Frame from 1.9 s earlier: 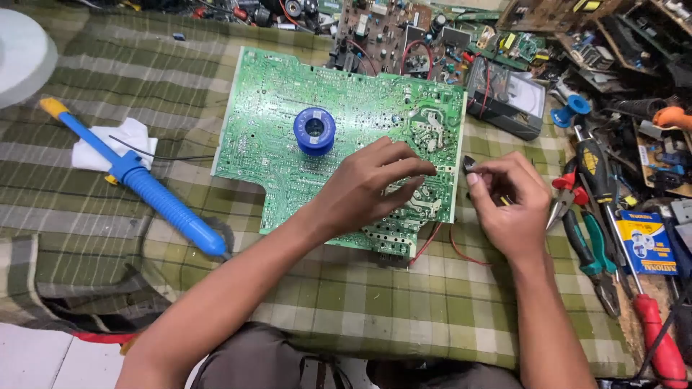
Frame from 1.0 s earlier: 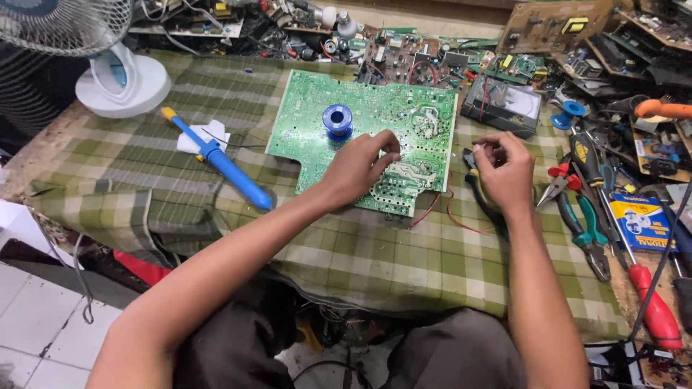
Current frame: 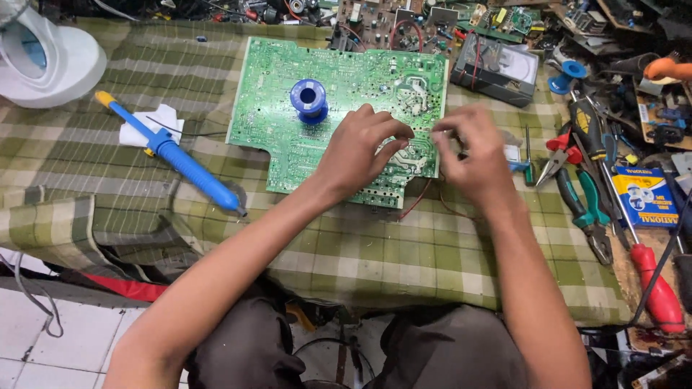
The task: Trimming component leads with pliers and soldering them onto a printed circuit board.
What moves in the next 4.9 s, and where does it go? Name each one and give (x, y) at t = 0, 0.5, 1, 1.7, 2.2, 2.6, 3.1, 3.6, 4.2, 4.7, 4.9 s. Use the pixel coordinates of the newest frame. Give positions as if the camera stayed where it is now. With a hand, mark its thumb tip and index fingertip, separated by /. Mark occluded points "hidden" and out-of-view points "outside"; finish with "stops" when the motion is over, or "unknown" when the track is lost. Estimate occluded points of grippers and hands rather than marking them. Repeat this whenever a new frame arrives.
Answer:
yellow and black cutting pliers: (485, 164) (485, 164) (479, 158) (465, 161) (455, 159) (453, 166) (460, 174) (487, 152) (453, 167) stops
left hand: (407, 143)/(408, 136) (369, 138)/(368, 131) (397, 116)/(400, 109) (380, 121)/(383, 111) (383, 123)/(383, 110) (384, 128)/(382, 112) (389, 131)/(382, 111) (385, 127)/(386, 111) stops
right hand: (436, 131)/(436, 128) (628, 108)/(644, 98) (459, 171)/(480, 150) (440, 157)/(458, 154) (432, 154)/(451, 151) (434, 156)/(457, 154) (451, 172)/(454, 138) (462, 143)/(491, 117) (433, 156)/(447, 153) stops

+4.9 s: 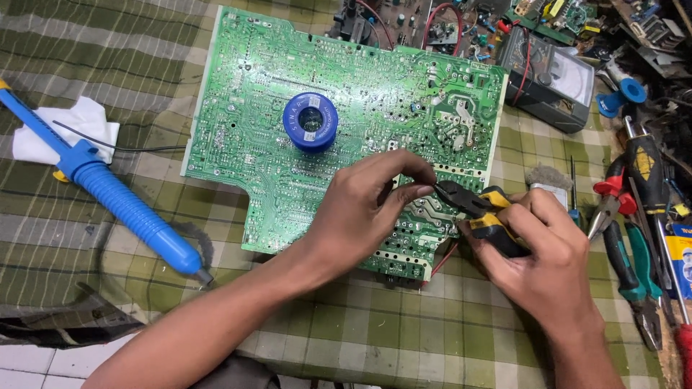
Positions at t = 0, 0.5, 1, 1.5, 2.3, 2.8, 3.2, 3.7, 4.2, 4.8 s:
yellow and black cutting pliers: (486, 213) (485, 217) (484, 218) (482, 215) (487, 219) (493, 225) (493, 220) (497, 206) (485, 211) (483, 212)
left hand: (422, 192)/(433, 176) (433, 197)/(434, 175) (427, 192)/(430, 178) (428, 192)/(431, 176) (433, 195)/(433, 181) (433, 203)/(438, 186) (431, 199)/(434, 185) (426, 192)/(426, 174) stops
right hand: (475, 226)/(501, 225) (470, 233)/(505, 247) (467, 228)/(498, 237) (465, 228)/(504, 239) (493, 231)/(516, 236) (481, 241)/(513, 208) (487, 234)/(515, 204) (479, 221)/(518, 229) (466, 231)/(506, 234) (465, 234)/(503, 232)

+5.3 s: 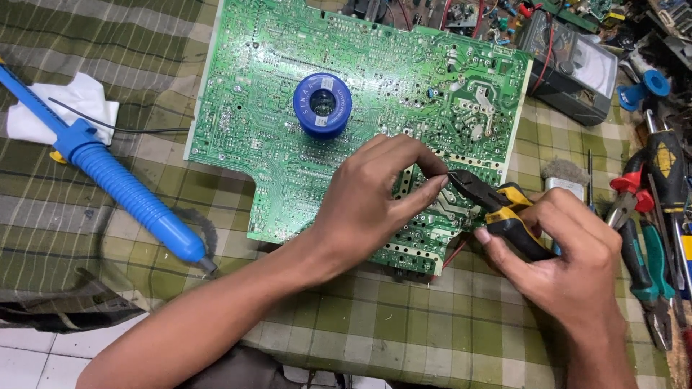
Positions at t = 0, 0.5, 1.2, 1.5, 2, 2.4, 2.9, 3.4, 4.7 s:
yellow and black cutting pliers: (502, 207) (501, 207) (502, 210) (501, 207) (501, 208) (497, 210) (497, 208) (501, 202) (564, 222)
left hand: (442, 188)/(438, 172) (442, 189)/(440, 173) (443, 190)/(441, 173) (441, 189)/(439, 173) (441, 191)/(438, 174) (441, 188)/(438, 171) (443, 185)/(444, 171) (443, 176)/(444, 169) (444, 193)/(455, 190)
right hand: (481, 230)/(522, 231) (486, 226)/(525, 231) (487, 225)/(537, 248) (485, 224)/(526, 237) (485, 224)/(528, 242) (481, 230)/(533, 250) (477, 228)/(522, 243) (477, 221)/(522, 230) (476, 212)/(484, 203)

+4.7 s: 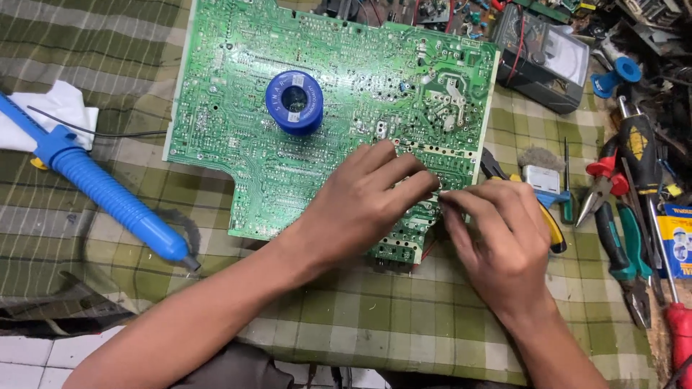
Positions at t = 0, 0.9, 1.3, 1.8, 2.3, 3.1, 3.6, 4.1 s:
left hand: (416, 182)/(424, 178) (418, 187)/(431, 186) (417, 189)/(426, 190) (426, 192)/(429, 193) (426, 184)/(427, 189) (417, 167)/(410, 155) (416, 166)/(408, 154) (425, 180)/(410, 170)
right hand: (445, 198)/(452, 189) (450, 203)/(457, 192) (443, 215)/(462, 189) (443, 206)/(448, 199) (445, 204)/(453, 199) (468, 196)/(474, 196) (461, 198)/(470, 179) (434, 180)/(442, 172)

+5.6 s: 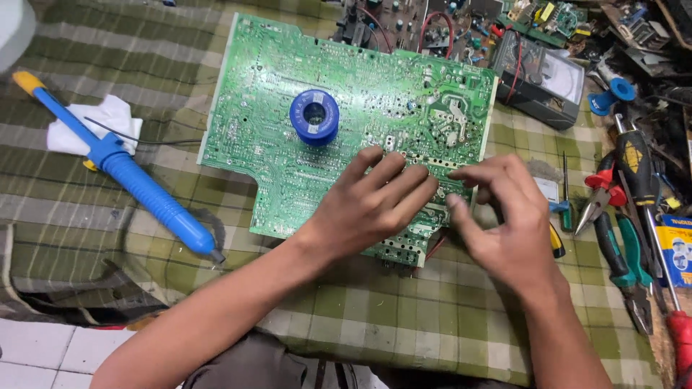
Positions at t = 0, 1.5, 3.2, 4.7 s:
blue solder spool: (314, 116) (315, 116) (435, 143) (426, 181)
orange-handled soldering iron: hidden outside outside (541, 241)
left hand: (422, 173)/(422, 182) (336, 152)/(339, 96) (420, 185)/(474, 112) (407, 173)/(444, 126)
right hand: (452, 195)/(456, 173) (470, 175)/(472, 164) outside (600, 267)/(596, 255)

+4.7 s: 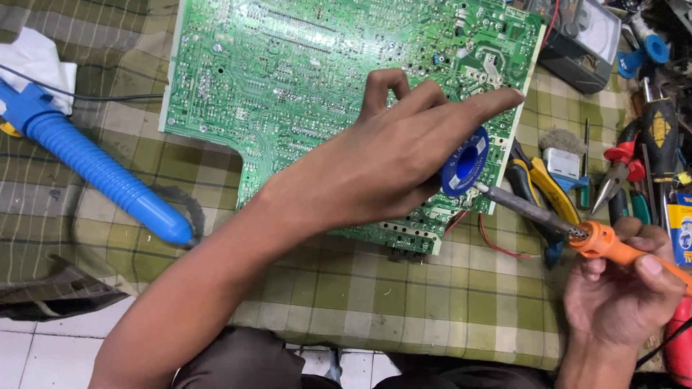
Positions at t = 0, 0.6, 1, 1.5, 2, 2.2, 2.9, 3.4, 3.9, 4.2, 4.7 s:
blue solder spool: (463, 162) (464, 163) (465, 166) (466, 168) (467, 169) (467, 169) (468, 171) (436, 101) (352, 55) (355, 72) (361, 98)
orange-handled soldering iron: (595, 240) (593, 240) (593, 241) (592, 240) (597, 241) (594, 241) (596, 242) (594, 243) (607, 246) (617, 248) (621, 247)
left hand: (438, 150)/(507, 95) (441, 161)/(507, 94) (451, 162)/(509, 99) (439, 160)/(509, 103) (431, 160)/(510, 105) (424, 158)/(509, 103) (433, 158)/(512, 105) (399, 125)/(466, 23) (380, 83)/(360, 26) (398, 82)/(411, 43) (408, 92)/(383, 53)
right hand: (643, 263)/(635, 248) (645, 263)/(637, 248) (646, 262)/(638, 251) (646, 263)/(636, 253) (652, 265)/(641, 251) (651, 264)/(637, 251) (652, 266)/(638, 253) (649, 265)/(638, 253) (661, 266)/(650, 254) (669, 269)/(658, 256) (671, 269)/(663, 255)

